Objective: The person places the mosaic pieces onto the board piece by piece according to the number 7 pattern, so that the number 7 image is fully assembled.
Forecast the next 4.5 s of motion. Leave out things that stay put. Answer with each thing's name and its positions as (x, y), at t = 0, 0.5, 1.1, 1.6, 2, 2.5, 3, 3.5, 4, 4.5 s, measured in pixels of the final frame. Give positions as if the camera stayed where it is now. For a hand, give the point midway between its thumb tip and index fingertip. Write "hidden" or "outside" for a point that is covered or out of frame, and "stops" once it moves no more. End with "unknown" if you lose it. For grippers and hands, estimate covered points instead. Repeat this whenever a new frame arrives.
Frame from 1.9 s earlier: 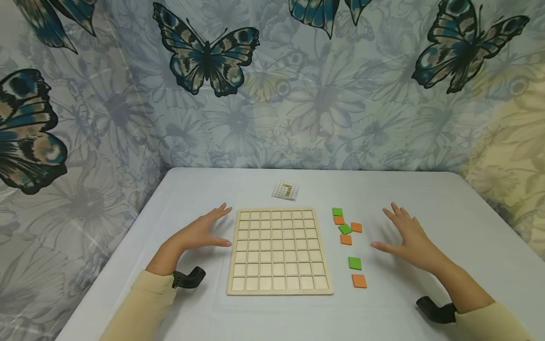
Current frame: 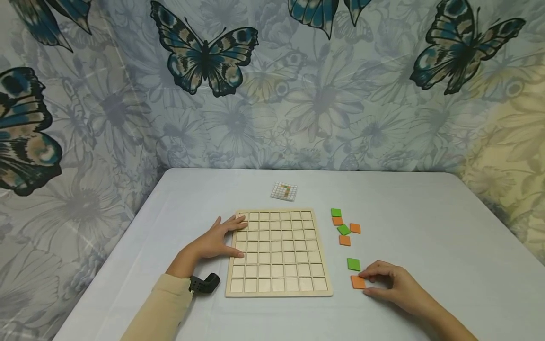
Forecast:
orange square tile: (359, 282) (359, 284) (343, 271) (328, 257) (310, 245) (292, 232) (276, 223) (268, 218) (269, 219) (270, 224)
right hand: (369, 286) (370, 288) (355, 276) (339, 260) (320, 248) (301, 235) (285, 226) (277, 220) (276, 222) (278, 225)

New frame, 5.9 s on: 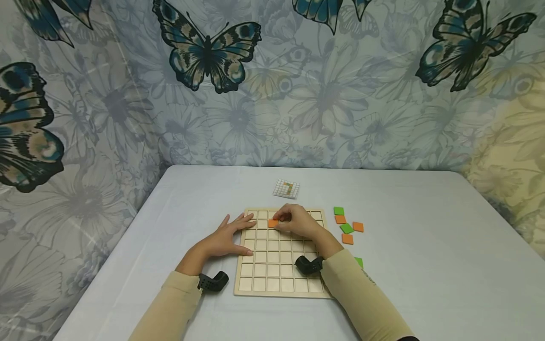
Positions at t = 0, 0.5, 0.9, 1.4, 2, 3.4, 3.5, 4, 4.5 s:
green square tile: (359, 262) (359, 262) (359, 262) (359, 262) (359, 262) (358, 264) (358, 263) (357, 262) (345, 250)
right hand: (280, 225) (284, 221) (303, 229) (330, 243) (355, 256) (366, 267) (365, 266) (364, 265) (354, 253)

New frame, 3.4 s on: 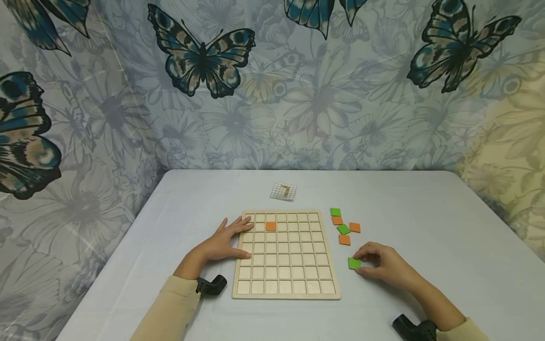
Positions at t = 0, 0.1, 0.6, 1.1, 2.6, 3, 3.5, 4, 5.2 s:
green square tile: (354, 263) (354, 263) (353, 262) (341, 251) (295, 222) (285, 219) (279, 218) (280, 222) (282, 226)
right hand: (363, 267) (362, 266) (361, 265) (351, 254) (304, 225) (293, 220) (287, 219) (288, 224) (288, 226)

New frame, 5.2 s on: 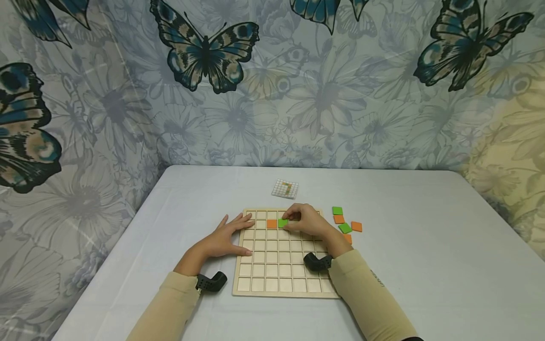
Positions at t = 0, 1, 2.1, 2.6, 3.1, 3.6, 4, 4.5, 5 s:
orange square tile: (347, 238) (347, 238) (347, 238) (347, 238) (347, 238) (346, 239) (346, 240) (346, 237) (337, 231)
right hand: (290, 224) (298, 218) (336, 227) (348, 234) (355, 239) (357, 240) (357, 241) (357, 238) (348, 233)

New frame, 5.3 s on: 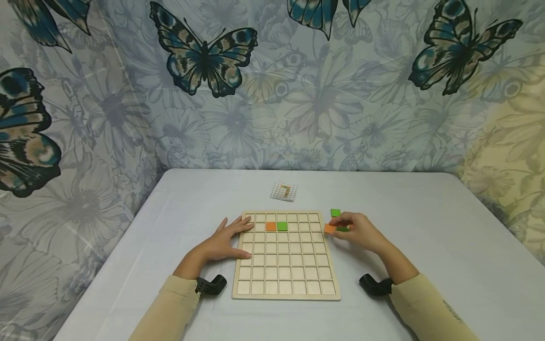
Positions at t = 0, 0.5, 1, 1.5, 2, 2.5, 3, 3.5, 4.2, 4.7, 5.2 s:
orange square tile: (330, 229) (314, 225) (303, 223) (294, 221) (292, 225) stops
right hand: (339, 231) (322, 226) (310, 224) (302, 222) (300, 226) (301, 227) (301, 227) (301, 227) (300, 226) (309, 223) (329, 225)

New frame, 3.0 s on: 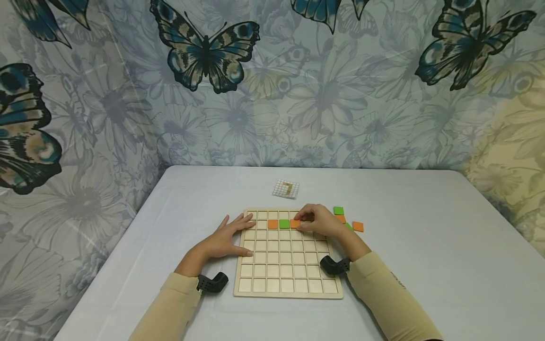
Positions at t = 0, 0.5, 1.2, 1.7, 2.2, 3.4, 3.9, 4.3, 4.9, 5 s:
right hand: (303, 225) (303, 225) (302, 224) (311, 221) (332, 223) (355, 229) stops

